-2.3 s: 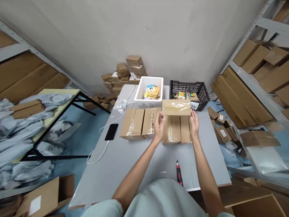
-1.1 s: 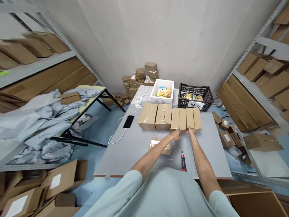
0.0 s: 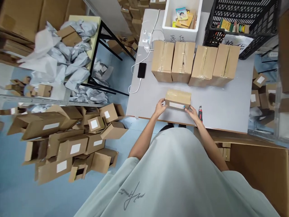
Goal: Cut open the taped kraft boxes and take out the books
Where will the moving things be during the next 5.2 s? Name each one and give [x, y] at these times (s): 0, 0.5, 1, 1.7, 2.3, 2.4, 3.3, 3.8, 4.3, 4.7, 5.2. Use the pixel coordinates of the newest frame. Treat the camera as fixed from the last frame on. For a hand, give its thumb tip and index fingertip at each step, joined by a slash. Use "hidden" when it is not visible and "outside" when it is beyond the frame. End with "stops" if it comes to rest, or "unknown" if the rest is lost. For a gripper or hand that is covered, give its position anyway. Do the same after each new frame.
small taped kraft box with white label: [178, 100] [169, 106] [167, 107] [164, 105] [158, 106] [159, 107] [160, 104] [162, 106] [158, 108] [158, 108] [162, 109]
left hand: [167, 106]/[166, 99] [162, 109]/[162, 104] [163, 112]/[162, 108] [160, 115]/[161, 109] [154, 110]/[156, 106] [155, 112]/[157, 107] [155, 112]/[157, 106] [157, 115]/[158, 109] [154, 112]/[155, 105] [154, 112]/[156, 106] [157, 115]/[159, 109]
right hand: [184, 108]/[186, 103] [180, 111]/[185, 108] [180, 113]/[184, 111] [174, 114]/[179, 111] [177, 112]/[179, 109] [176, 114]/[179, 110] [174, 114]/[178, 108] [173, 115]/[178, 111] [174, 115]/[179, 109] [174, 115]/[179, 109] [174, 116]/[177, 112]

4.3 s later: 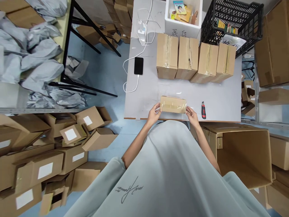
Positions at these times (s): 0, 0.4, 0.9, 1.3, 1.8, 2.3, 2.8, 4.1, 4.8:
small taped kraft box with white label: [173, 105] [174, 104] [173, 106] [174, 103] [174, 105] [177, 104] [182, 104] [185, 103] [171, 105]
left hand: [161, 110]/[160, 103] [162, 110]/[162, 103] [162, 113]/[162, 107] [161, 110]/[162, 106] [163, 109]/[162, 106] [164, 102]/[166, 106] [174, 106]/[175, 104] [173, 103]/[174, 106] [158, 107]/[159, 107]
right hand: [185, 111]/[185, 105] [184, 111]/[185, 106] [181, 112]/[181, 108] [185, 110]/[185, 106] [182, 111]/[182, 107] [183, 113]/[185, 108] [185, 109]/[186, 104] [192, 107]/[193, 104] [181, 108]/[180, 105]

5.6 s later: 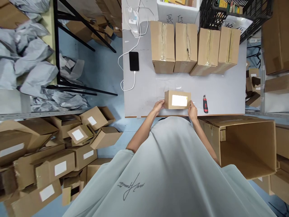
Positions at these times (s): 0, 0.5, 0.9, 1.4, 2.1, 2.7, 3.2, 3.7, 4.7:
small taped kraft box with white label: [177, 100] [179, 98] [168, 103] [173, 99] [175, 104] [175, 104] [175, 104] [178, 105] [183, 101]
red and black utility knife: [205, 104] [205, 104] [205, 104] [205, 104] [205, 104] [205, 104] [205, 104] [205, 102] [191, 99]
large taped kraft box: [163, 46] [163, 46] [163, 46] [163, 46] [163, 46] [178, 43] [184, 49] stops
large kraft box with torn tape seam: [186, 46] [186, 46] [186, 46] [186, 46] [186, 46] [199, 46] [206, 50] stops
large taped kraft box: [208, 51] [208, 51] [208, 51] [208, 51] [208, 51] [221, 48] [226, 51] stops
large kraft box with yellowish tape: [228, 49] [228, 49] [228, 49] [228, 49] [228, 49] [242, 44] [246, 49] stops
left hand: [166, 100]/[166, 101] [173, 104]/[172, 98] [155, 101]/[159, 97] [158, 104]/[159, 96] [152, 65]/[145, 64] [171, 55]/[166, 54] [173, 78]/[164, 72] [172, 117]/[165, 98] [177, 112]/[172, 94]
right hand: [189, 105]/[190, 100] [182, 103]/[183, 100] [181, 101]/[180, 102] [184, 103]/[186, 102] [208, 87]/[213, 86] [234, 62]/[238, 66] [208, 90]/[213, 90] [202, 107]/[205, 104] [188, 100]/[190, 100]

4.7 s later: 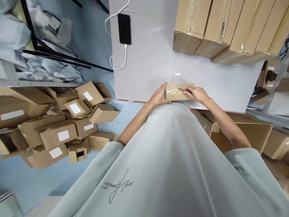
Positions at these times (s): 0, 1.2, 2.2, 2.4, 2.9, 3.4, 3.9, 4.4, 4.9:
small taped kraft box with white label: [179, 92] [178, 93] [175, 94] [174, 93] [191, 90] [190, 95] [191, 93] [193, 79] [193, 80]
red and black utility knife: [187, 92] [182, 94] [206, 98] [197, 101] [210, 91] [203, 95] [185, 101] [191, 89] [188, 91]
left hand: [171, 103]/[168, 82] [171, 104]/[171, 84] [162, 103]/[161, 84] [162, 103]/[159, 85] [179, 101]/[177, 85] [181, 90]/[182, 89] [180, 90]/[181, 89] [184, 80]/[183, 78] [182, 80]/[182, 77]
right hand: [184, 92]/[187, 92] [173, 95]/[176, 96] [200, 93]/[199, 98] [193, 92]/[192, 99] [204, 88]/[203, 93] [199, 96]/[197, 93] [187, 104]/[184, 95] [191, 91]/[190, 83] [184, 93]/[187, 84]

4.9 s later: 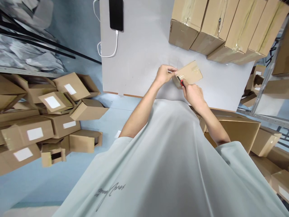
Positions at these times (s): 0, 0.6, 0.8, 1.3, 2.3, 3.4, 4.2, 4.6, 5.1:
small taped kraft box with white label: [188, 74] [188, 75] [188, 75] [188, 76] [190, 77] [189, 77] [179, 84] stops
red and black utility knife: [182, 84] [184, 87] [186, 91] [205, 76] [185, 86] [186, 92] [192, 87] [192, 92] [190, 91]
left hand: [177, 74]/[177, 71] [176, 74]/[176, 72] [176, 74]/[176, 71] [178, 78]/[177, 72] [178, 75]/[178, 74] [179, 73]/[177, 74] [178, 79]/[175, 76] [187, 87]/[185, 85] [187, 87]/[185, 84]
right hand: [178, 86]/[182, 78] [182, 89]/[182, 86] [187, 93]/[184, 91] [199, 77]/[201, 77] [184, 88]/[184, 80] [189, 95]/[185, 92] [187, 88]/[186, 93] [190, 92]/[190, 88] [189, 92]/[193, 88]

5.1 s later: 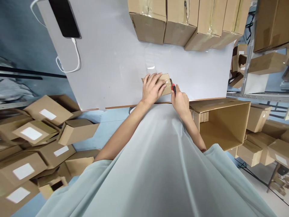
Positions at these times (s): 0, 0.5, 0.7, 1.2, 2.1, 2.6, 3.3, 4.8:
small taped kraft box with white label: [160, 85] [160, 86] [161, 86] [160, 87] [160, 86] [161, 85] [160, 85] [166, 81]
red and black utility knife: [174, 88] [173, 92] [174, 93] [175, 98] [178, 81] [159, 89] hidden [182, 80]
left hand: [168, 85]/[167, 82] [167, 86]/[167, 85] [168, 87]/[167, 86] [165, 87]/[165, 85] [149, 93]/[145, 84] [151, 94]/[148, 84] [151, 92]/[147, 84] [153, 75]/[153, 73]
right hand: [173, 91]/[176, 85] [175, 96]/[176, 92] [175, 98]/[176, 95] [177, 102]/[176, 100] [176, 82]/[175, 82] [158, 91]/[159, 89] unknown

